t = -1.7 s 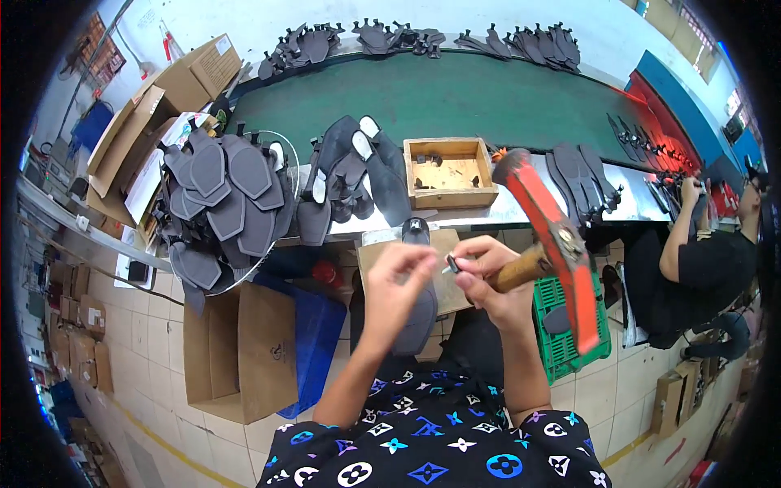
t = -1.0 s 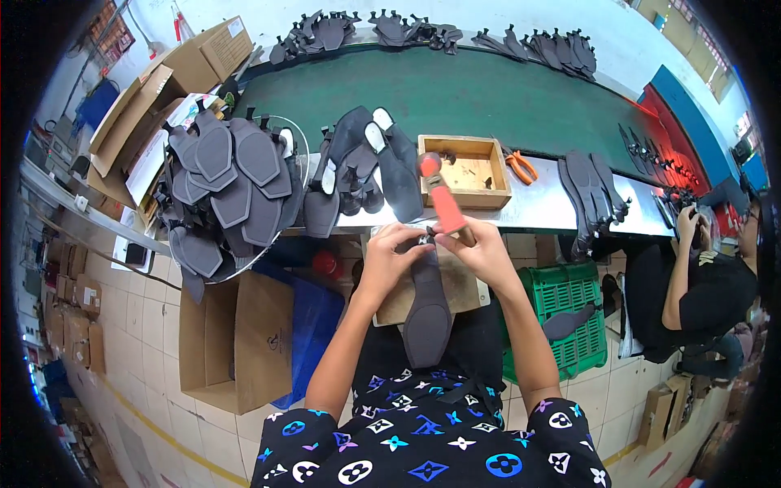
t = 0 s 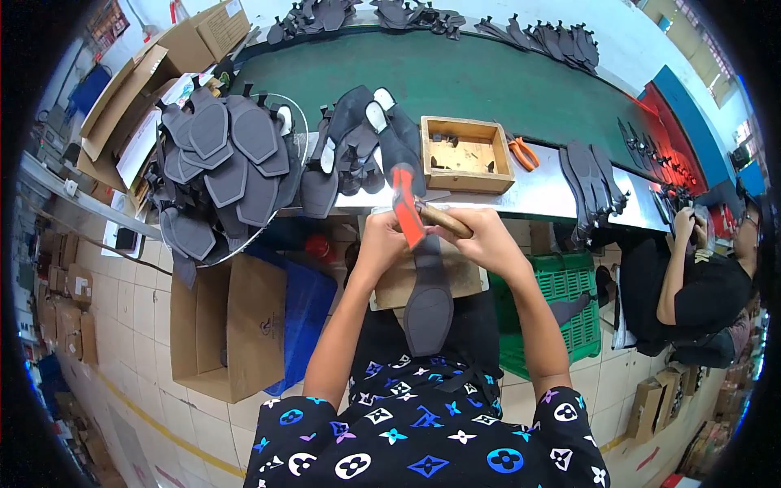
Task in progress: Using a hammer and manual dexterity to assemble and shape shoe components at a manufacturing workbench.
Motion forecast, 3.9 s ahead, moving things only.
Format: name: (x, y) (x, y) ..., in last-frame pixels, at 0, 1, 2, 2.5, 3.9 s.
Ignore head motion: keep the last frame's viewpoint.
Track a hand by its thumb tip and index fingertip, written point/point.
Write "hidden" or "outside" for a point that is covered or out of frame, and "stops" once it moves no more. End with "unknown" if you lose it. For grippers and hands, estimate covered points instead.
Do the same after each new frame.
red hammer with wooden handle: (423, 212) (448, 254) (434, 270) stops
dark gray heeled shoe sole: (428, 295) (432, 294) (450, 386) (468, 394) hidden
small black heel tip: hidden hidden (460, 330) (485, 344) hidden
left hand: (426, 230)/(417, 220) (432, 251)/(398, 184) (461, 356)/(466, 361) (484, 363)/(492, 386) (468, 214)/(464, 144)
right hand: (446, 235)/(443, 222) (461, 280)/(463, 267) (468, 320)/(437, 325) (517, 325)/(466, 352) (499, 161)/(486, 160)

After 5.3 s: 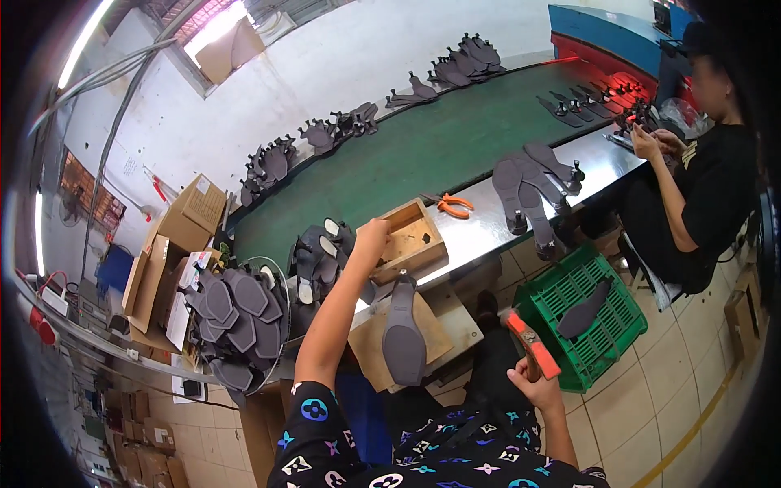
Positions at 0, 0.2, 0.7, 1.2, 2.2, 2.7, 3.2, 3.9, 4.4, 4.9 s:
red hammer with wooden handle: (532, 351) (543, 342) (483, 283) (484, 289) (458, 264) (450, 277) (430, 274) (381, 307) (384, 300) (400, 317)
dark gray heeled shoe sole: (404, 335) (404, 335) (404, 335) (404, 335) (403, 344) (413, 361) (408, 369) (428, 359) stops
small black heel tip: hidden hidden (411, 330) (418, 347) (431, 301) (431, 306) (411, 299) hidden hidden hidden
left hand: (387, 236)/(384, 233) (404, 234)/(401, 232) (402, 348)/(400, 346) (410, 353)/(389, 322) (394, 290)/(384, 282) (376, 322)/(364, 316) (379, 317)/(371, 307) (387, 321)/(387, 311) (391, 321)/(386, 307) (391, 321)/(391, 311)
right hand: (510, 374)/(519, 375) (514, 367)/(513, 346) (415, 344)/(408, 326) (422, 356)/(418, 338) (437, 306)/(437, 300) (432, 311)/(432, 305) (415, 304)/(416, 296) (396, 313)/(379, 303) (396, 316)/(391, 306) (409, 345)/(404, 322)

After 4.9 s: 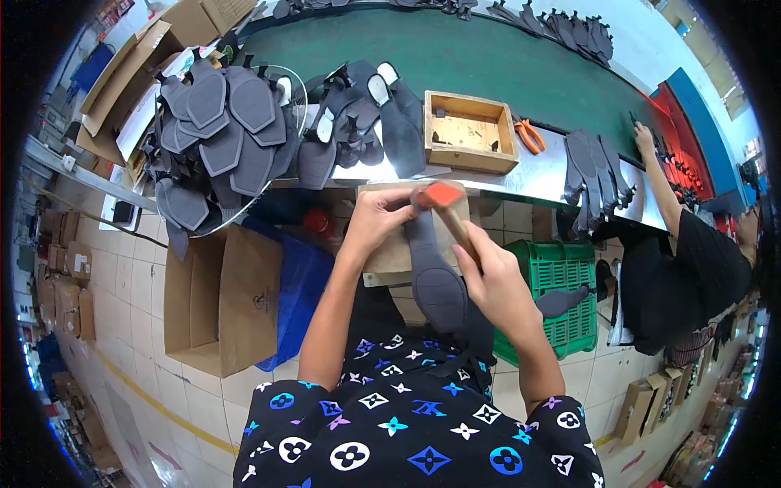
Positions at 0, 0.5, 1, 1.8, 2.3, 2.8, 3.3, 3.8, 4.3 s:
red hammer with wooden handle: (449, 213) (603, 271) (470, 224) (423, 247) (423, 247) (423, 247) (423, 247) (423, 247) (535, 311)
dark gray heeled shoe sole: (434, 274) (435, 275) (435, 273) (443, 384) (466, 379) (388, 225) (361, 191) (336, 160) (336, 160)
dark gray heeled shoe sole: hidden hidden hidden hidden hidden hidden (603, 197) (394, 199) (426, 268)
small black heel tip: hidden (419, 202) (432, 235) (463, 319) hidden hidden hidden hidden hidden
left hand: (421, 211)/(423, 198) (422, 226)/(394, 166) (416, 225)/(415, 192) (461, 340)/(473, 357) (474, 339)/(489, 311) (406, 201)/(403, 174) (359, 142)/(349, 115) (412, 215)/(383, 171) (424, 211)/(405, 160)
right hand: (456, 253)/(462, 224) (552, 286)/(534, 264) (467, 244)/(472, 229) (485, 307)/(443, 318) (478, 320)/(466, 311) (548, 243)/(561, 219) (610, 191)/(610, 193) (434, 243)/(471, 186) (520, 324)/(523, 338)

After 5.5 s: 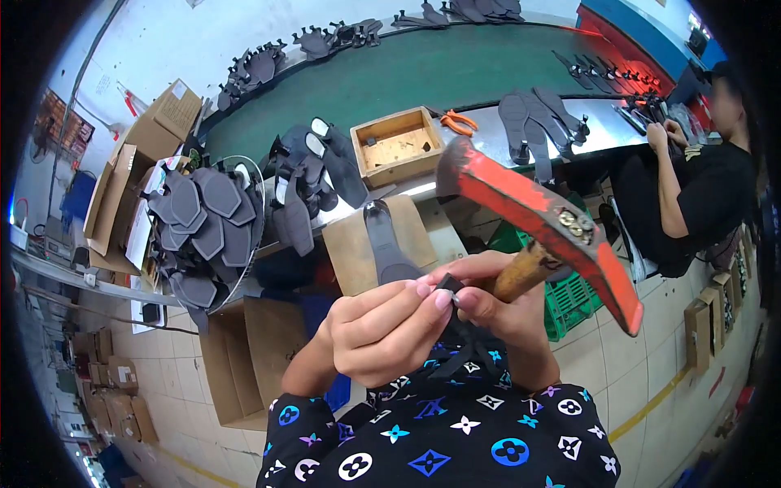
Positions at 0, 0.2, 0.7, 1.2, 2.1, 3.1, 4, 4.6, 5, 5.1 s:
red hammer with wooden handle: (545, 250) (550, 248) (478, 207) (401, 167) (378, 195) (429, 224) (392, 269) stops
dark gray heeled shoe sole: (388, 250) (388, 250) (388, 250) (398, 274) (409, 284) (416, 288) (424, 386) (444, 327) (342, 213) (334, 184)
small black heel tip: (449, 287) (449, 288) (427, 267) (378, 204) (383, 220) (386, 222) (417, 319) hidden hidden hidden
left hand: (435, 303)/(439, 307) (441, 298)/(440, 273) (416, 278)/(422, 248) (381, 213)/(374, 204) (380, 229)/(376, 216) (394, 243)/(374, 202) (417, 342)/(443, 348) (424, 313)/(436, 282) (312, 175)/(318, 164) (267, 156)/(270, 150)
right hand: (457, 296)/(442, 274) (453, 299)/(453, 279) (433, 273)/(428, 257) (388, 211)/(386, 205) (387, 223)/(385, 211) (425, 253)/(426, 242) (422, 309)/(393, 320) (445, 254)/(428, 245) (511, 196)/(508, 169) (529, 209)/(525, 189)

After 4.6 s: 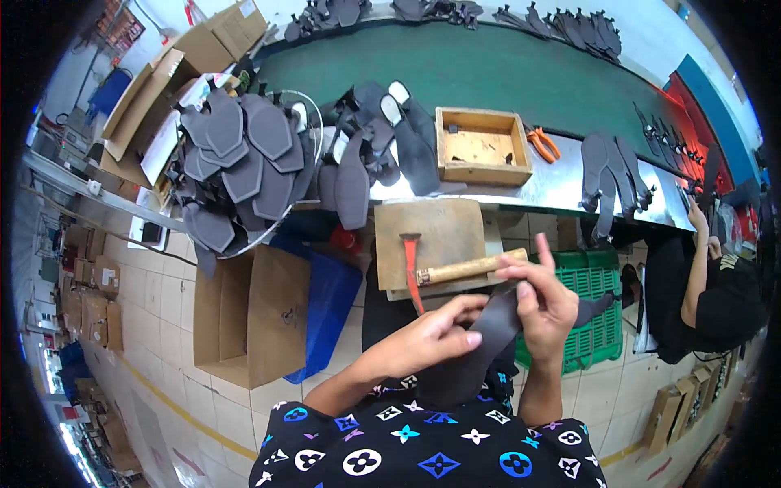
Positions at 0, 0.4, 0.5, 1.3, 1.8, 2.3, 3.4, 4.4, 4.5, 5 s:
red hammer with wooden handle: (442, 273) (442, 273) (442, 273) (442, 273) (442, 273) (442, 273) (530, 329) (557, 244) (563, 250) (543, 234)
dark gray heeled shoe sole: (476, 348) (406, 191) (409, 156) stops
dark gray heeled shoe sole: hidden hidden hidden (317, 51) (339, 103) hidden (353, 138) stops
dark gray heeled shoe sole: hidden hidden hidden hidden hidden (572, 145) (457, 229) (457, 229) (457, 229) (435, 271)
left hand: (479, 340)/(492, 306) (397, 145)/(402, 134) (342, 103)/(346, 98) (297, 50)/(299, 45) (326, 91)/(319, 96) (417, 161)/(417, 117) (458, 160)/(447, 153) (480, 265)/(493, 258) (482, 275)/(488, 258) (454, 234)/(442, 193)
right hand: (517, 285)/(506, 271) (587, 247)/(593, 220) (592, 262)/(594, 241) (586, 292)/(587, 293) (577, 288)/(579, 286) (578, 145)/(583, 146) (514, 338)/(512, 345) (512, 264)/(510, 239) (510, 269)/(509, 248) (502, 268)/(503, 254)

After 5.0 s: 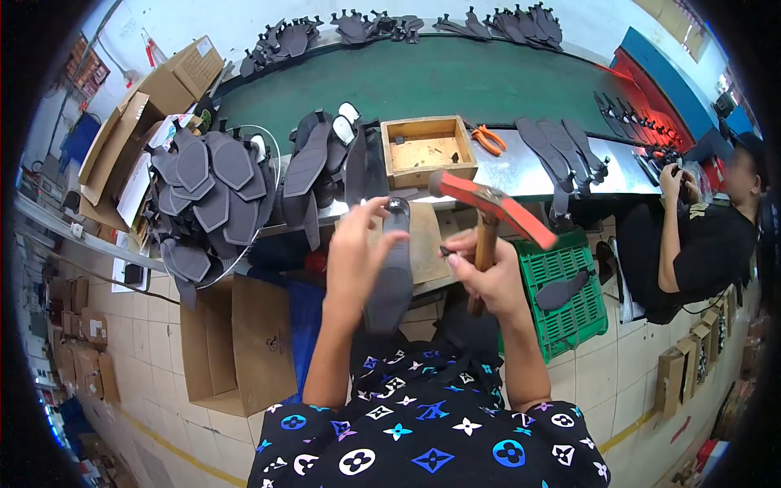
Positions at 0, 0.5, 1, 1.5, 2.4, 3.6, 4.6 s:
red hammer with wooden handle: (488, 220) (412, 186) (391, 209) (416, 197) (418, 226) (400, 260) (400, 260)
dark gray heeled shoe sole: (390, 274) (397, 288) (403, 293) (401, 292) (405, 295) (400, 414) (431, 427)
small black heel tip: (445, 251) (390, 209) (388, 215) (386, 220) hidden (441, 365) (443, 369)
left hand: (403, 236)/(384, 200) (387, 223)/(380, 212) (387, 227)/(381, 213) (387, 230)/(387, 215) (395, 248)/(367, 198) (429, 381)/(444, 382) (436, 393)/(441, 377)
right hand: (452, 259)/(451, 246) (399, 215)/(398, 207) (396, 224)/(394, 211) (412, 239)/(410, 217) (421, 260)/(421, 234) (450, 374)/(427, 355) (433, 386)/(408, 361)

